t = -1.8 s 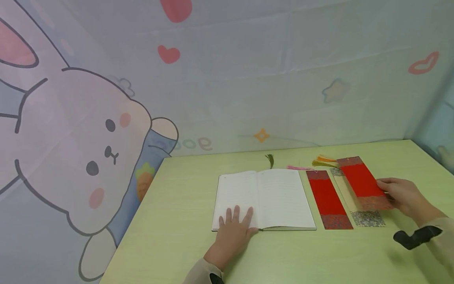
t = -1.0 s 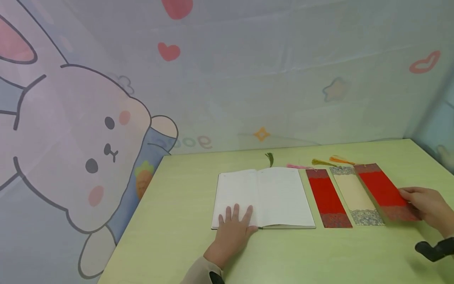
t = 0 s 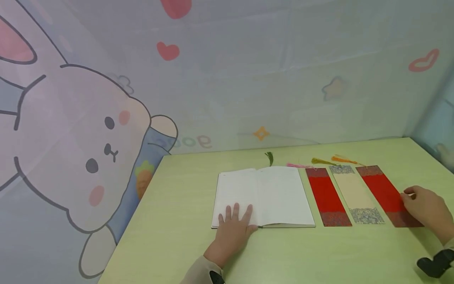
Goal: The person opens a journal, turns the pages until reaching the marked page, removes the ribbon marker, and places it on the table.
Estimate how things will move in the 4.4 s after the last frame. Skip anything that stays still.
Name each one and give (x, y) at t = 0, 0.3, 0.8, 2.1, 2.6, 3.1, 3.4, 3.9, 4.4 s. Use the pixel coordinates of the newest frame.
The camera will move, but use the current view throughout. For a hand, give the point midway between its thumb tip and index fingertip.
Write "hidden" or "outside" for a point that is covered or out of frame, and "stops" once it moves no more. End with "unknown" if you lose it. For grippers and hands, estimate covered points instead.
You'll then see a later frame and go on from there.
right hand: (396, 193) (393, 192) (368, 187) (317, 196) (303, 206) (299, 212) (299, 213) (299, 212) (298, 207)

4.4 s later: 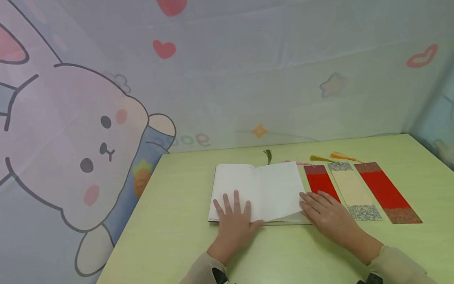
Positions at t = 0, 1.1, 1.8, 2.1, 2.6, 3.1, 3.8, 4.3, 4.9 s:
left hand: (253, 207) (260, 203) (254, 198) (246, 194) (248, 200) (246, 204) (247, 206) unknown

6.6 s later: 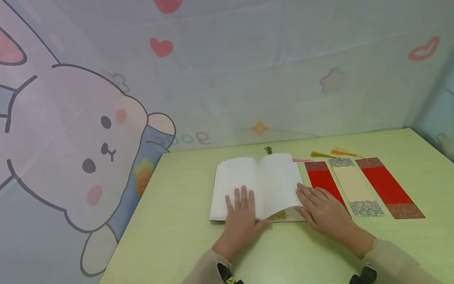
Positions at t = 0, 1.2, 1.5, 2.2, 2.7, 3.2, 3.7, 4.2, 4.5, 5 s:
left hand: (258, 201) (253, 193) (247, 190) (247, 197) (245, 201) (245, 204) unknown
right hand: (291, 198) (289, 196) (289, 197) (290, 200) (289, 201) (287, 200) (283, 196) (280, 191) (278, 191) (275, 191)

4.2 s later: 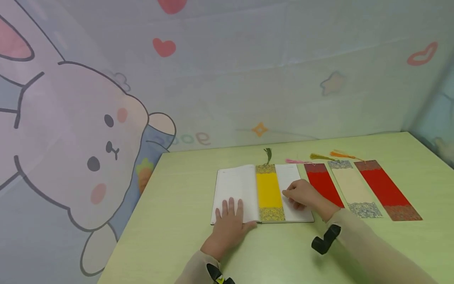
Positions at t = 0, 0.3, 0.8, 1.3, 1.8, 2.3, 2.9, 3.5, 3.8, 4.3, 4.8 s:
yellow bookmark with green tassel: (270, 192) (269, 192) (269, 192) (269, 192) (270, 191) (272, 189) (274, 186) (288, 179) (295, 176) (308, 171) (319, 168)
right hand: (279, 192) (277, 192) (274, 192) (274, 191) (275, 190) (274, 186) (277, 182) (290, 175) (297, 171) (308, 166) (320, 163)

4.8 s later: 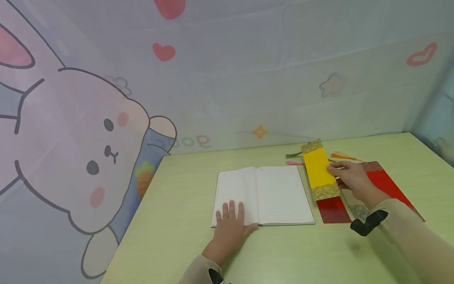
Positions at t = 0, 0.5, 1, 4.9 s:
yellow bookmark with green tassel: (319, 170) (332, 167) (341, 165) (419, 190)
right hand: (320, 165) (332, 161) (343, 160) (411, 183)

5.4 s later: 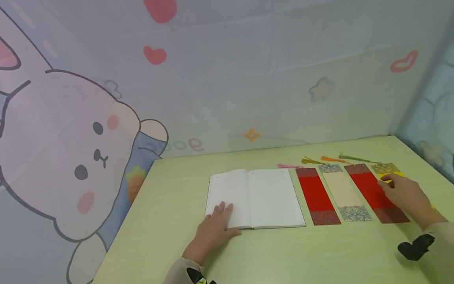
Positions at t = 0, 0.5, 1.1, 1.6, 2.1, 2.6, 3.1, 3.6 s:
black-covered journal: (254, 199) (254, 198) (253, 198) (255, 196) (264, 195) (272, 191) (275, 194) (275, 197)
left hand: (235, 212) (231, 214) (221, 212) (219, 203) (230, 194) (260, 205) (267, 216) unknown
right hand: (371, 181) (353, 182) (329, 187) (318, 192) (312, 194) (307, 194) (295, 195) (291, 208)

